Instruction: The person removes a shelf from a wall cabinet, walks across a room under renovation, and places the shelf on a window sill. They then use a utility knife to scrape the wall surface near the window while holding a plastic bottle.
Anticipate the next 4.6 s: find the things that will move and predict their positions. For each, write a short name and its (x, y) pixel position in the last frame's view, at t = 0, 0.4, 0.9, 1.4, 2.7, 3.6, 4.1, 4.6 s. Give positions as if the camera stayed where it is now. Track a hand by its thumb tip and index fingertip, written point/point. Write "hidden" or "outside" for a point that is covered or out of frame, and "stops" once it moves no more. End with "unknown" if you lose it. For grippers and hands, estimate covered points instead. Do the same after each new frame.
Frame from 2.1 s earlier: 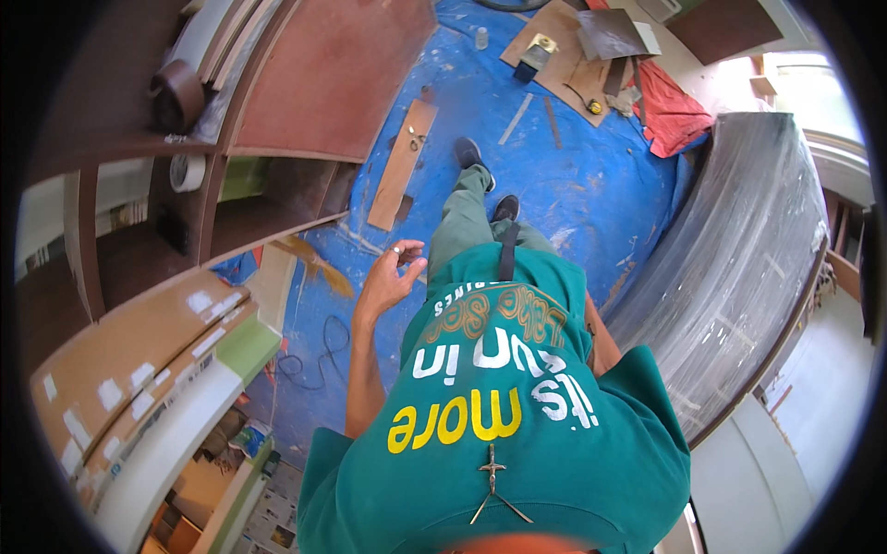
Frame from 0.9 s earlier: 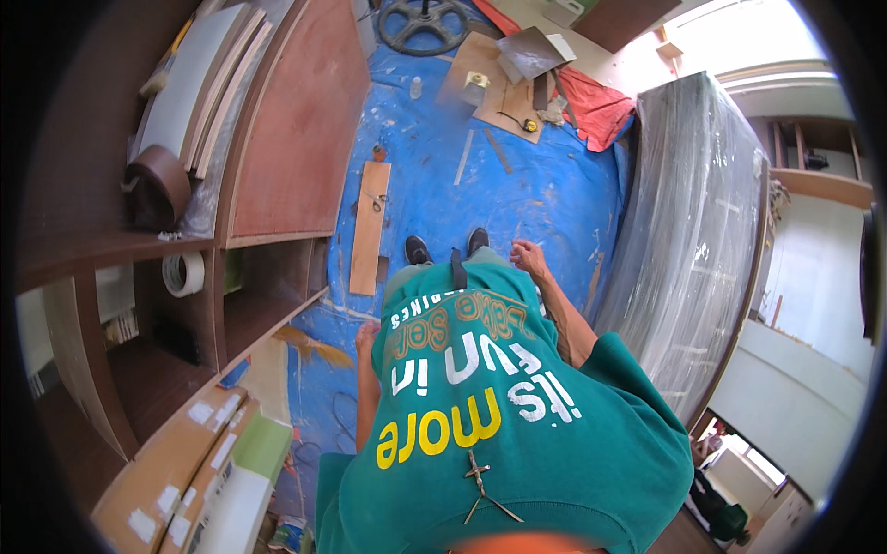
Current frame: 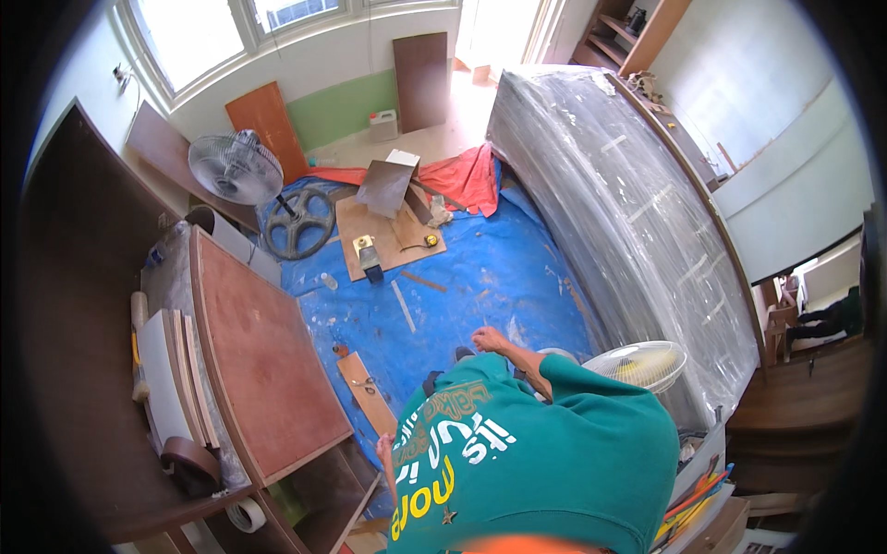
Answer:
clear plastic bottle with white cap: (328, 281) (328, 281) (328, 281) (328, 281) (355, 287) (431, 122) (438, 57) (457, 16)
left hand: (382, 427)/(383, 426) (389, 440)/(392, 439) (395, 438)/(397, 437) (378, 423)/(382, 426) (381, 345)/(371, 339) (436, 129)/(426, 121) (443, 62)/(436, 57) (462, 22)/(459, 17)
right hand: (471, 340)/(471, 340) (469, 338)/(468, 338) (468, 340)/(467, 340) (464, 313)/(462, 315) (366, 293)/(355, 282) (480, 105)/(481, 91) (484, 94)/(485, 93) (493, 71)/(496, 78)

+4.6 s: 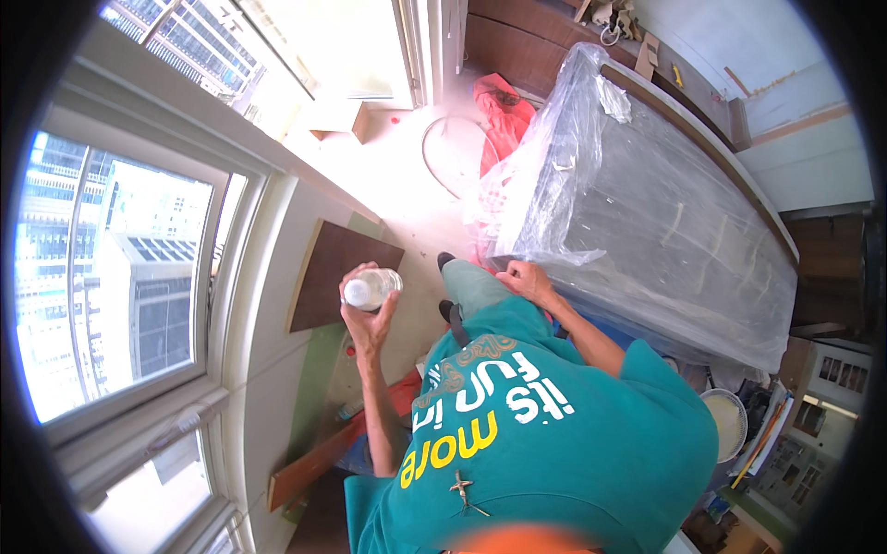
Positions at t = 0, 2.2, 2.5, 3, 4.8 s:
clear plastic bottle with white cap: (371, 288) outside (503, 7) outside (333, 311)
yellow and black utility knife: (678, 75) (673, 76) (675, 86) (655, 69) (326, 198)
left hand: (396, 292)/(365, 268) outside (526, 4)/outside (530, 1)/outside (345, 294)/(330, 319)
right hand: (499, 276)/(510, 277) (670, 87)/(679, 89) (667, 94)/(677, 96) (651, 73)/(653, 77) (344, 189)/(334, 187)

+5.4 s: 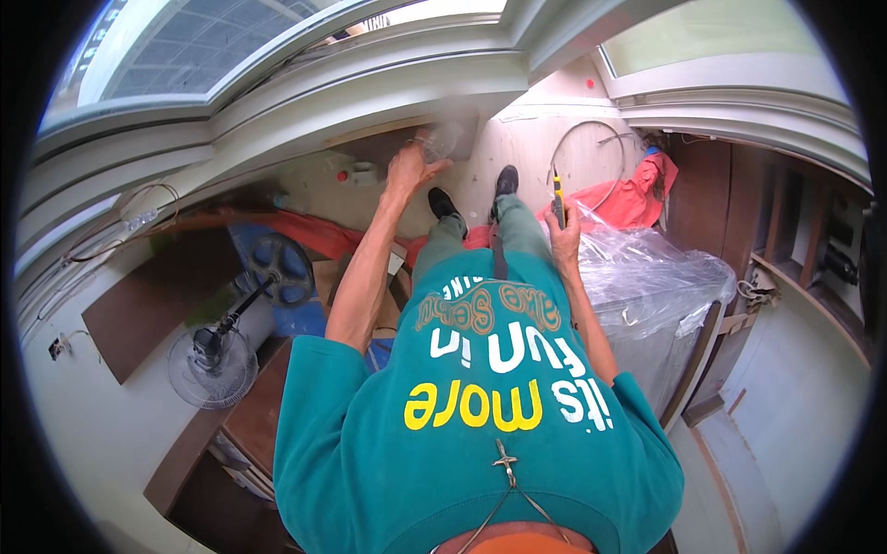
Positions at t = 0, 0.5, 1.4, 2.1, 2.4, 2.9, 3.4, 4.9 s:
clear plastic bottle with white cap: (441, 141) (443, 133) (423, 165) (443, 153) (448, 155) (451, 156) (449, 159) (421, 170)
yellow and black utility knife: (557, 198) (543, 167) (493, 124) (498, 131) (498, 133) (497, 135) stops
dark brown plywood shelf panel: (392, 143) (392, 143) (393, 144) (390, 156) (390, 158) (394, 159) (395, 160) (388, 164)
left hand: (449, 164)/(426, 138) (453, 155)/(430, 125) (436, 183)/(412, 152) (449, 172)/(435, 135) (456, 176)/(434, 143) (457, 177)/(439, 144) (457, 180)/(436, 148) (430, 188)/(406, 160)
right hand: (546, 213)/(555, 205) (521, 179)/(527, 173) (470, 129)/(473, 116) (470, 147)/(470, 135) stops

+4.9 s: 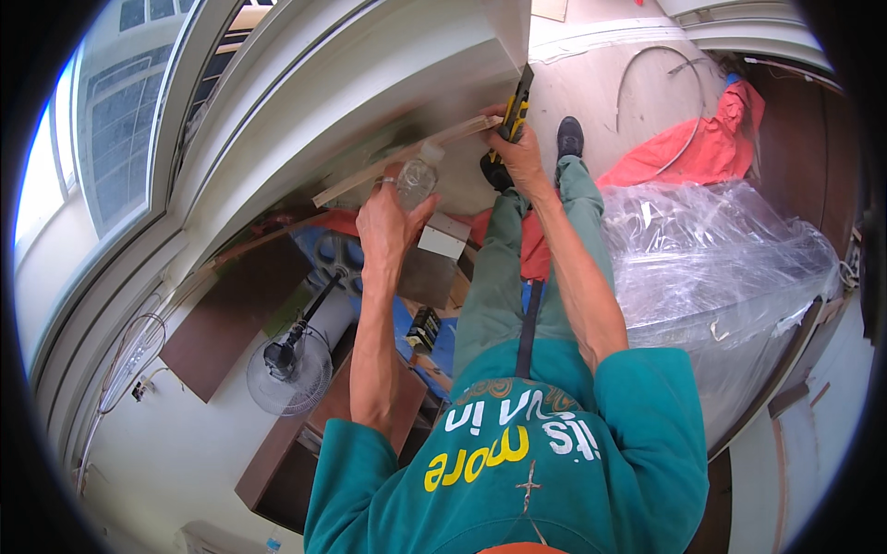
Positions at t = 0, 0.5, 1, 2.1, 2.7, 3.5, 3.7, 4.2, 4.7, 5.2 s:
clear plastic bottle with white cap: (419, 177) (402, 184) (383, 194) (352, 215) (335, 223) (322, 233) (322, 233) (329, 230) (329, 230) (340, 225)
yellow and black utility knife: (516, 109) (521, 111) (525, 113) stops
left hand: (435, 200)/(397, 169) (420, 206)/(381, 178) (402, 215)/(365, 194) (373, 229)/(341, 217) (355, 234)/(326, 225) (342, 239)/(316, 236) (342, 240)/(315, 235) (350, 238)/(320, 231) (350, 238)/(321, 231) (361, 235)/(328, 225)
right hand: (483, 136)/(483, 115) (488, 136)/(488, 114) (495, 136)/(493, 114) (498, 132)/(500, 110) stops

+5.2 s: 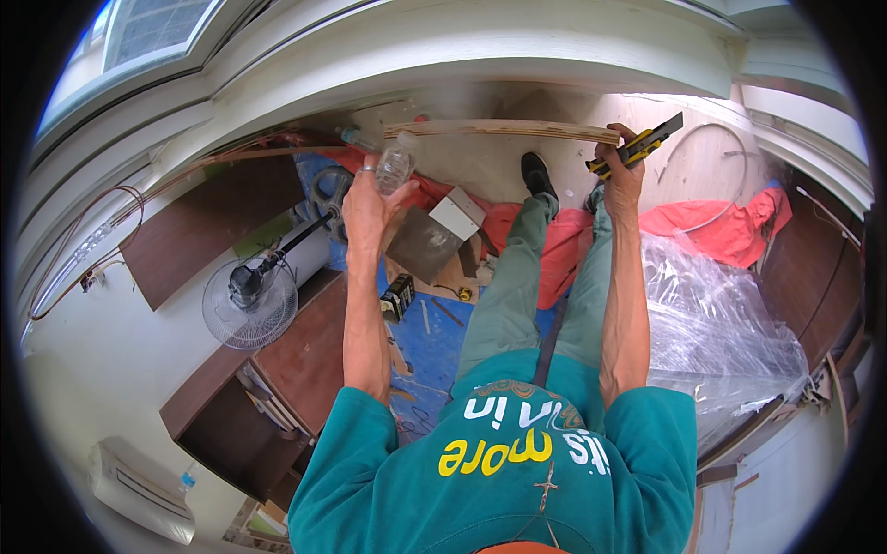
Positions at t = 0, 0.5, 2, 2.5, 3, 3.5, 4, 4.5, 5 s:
clear plastic bottle with white cap: (395, 165) (410, 163) (456, 162) (471, 162) (483, 160) (500, 160) (523, 161) (539, 160) (558, 162)
left hand: (416, 184)/(380, 160) (428, 185)/(394, 158) (473, 186)/(438, 150) (487, 188)/(454, 149) (498, 188)/(464, 146) (511, 189)/(482, 141) (529, 191)/(507, 140) (540, 194)/(518, 141) (558, 193)/(540, 142)
right hand: (603, 144)/(608, 128) (602, 146)/(608, 127) (597, 149)/(604, 128) (595, 150)/(602, 129) (593, 149)/(602, 129) (589, 150)/(598, 130) (591, 149)/(594, 134) stops

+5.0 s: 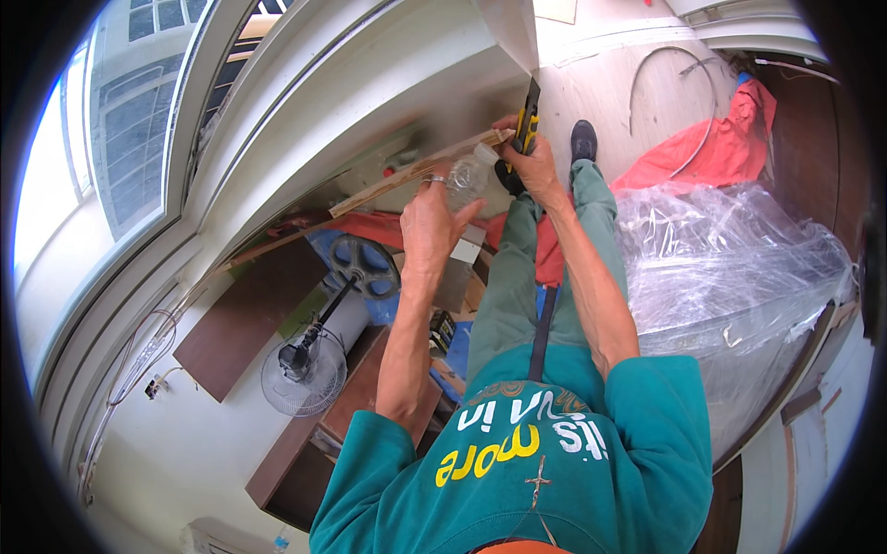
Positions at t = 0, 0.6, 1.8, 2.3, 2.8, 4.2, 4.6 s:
clear plastic bottle with white cap: (467, 176) (238, 214) (227, 172) stops
yellow and black utility knife: (527, 120) (533, 123) (550, 116) (497, 101) (342, 187) stops
dark brown plywood shelf panel: (423, 163) (413, 169) (434, 155) (422, 167) (422, 172) (428, 180) (415, 191)
left hand: (479, 203)/(445, 166) (278, 191)/(221, 188) (371, 204)/(356, 195) (379, 188)/(353, 176) (381, 191)/(350, 173) (384, 191)/(350, 177) (355, 195)/(346, 179)
right hand: (499, 149)/(497, 130) (505, 145)/(503, 120) (528, 141)/(522, 108) (507, 135)/(498, 100) (352, 194)/(340, 174) (361, 194)/(348, 177) (356, 192)/(347, 176)

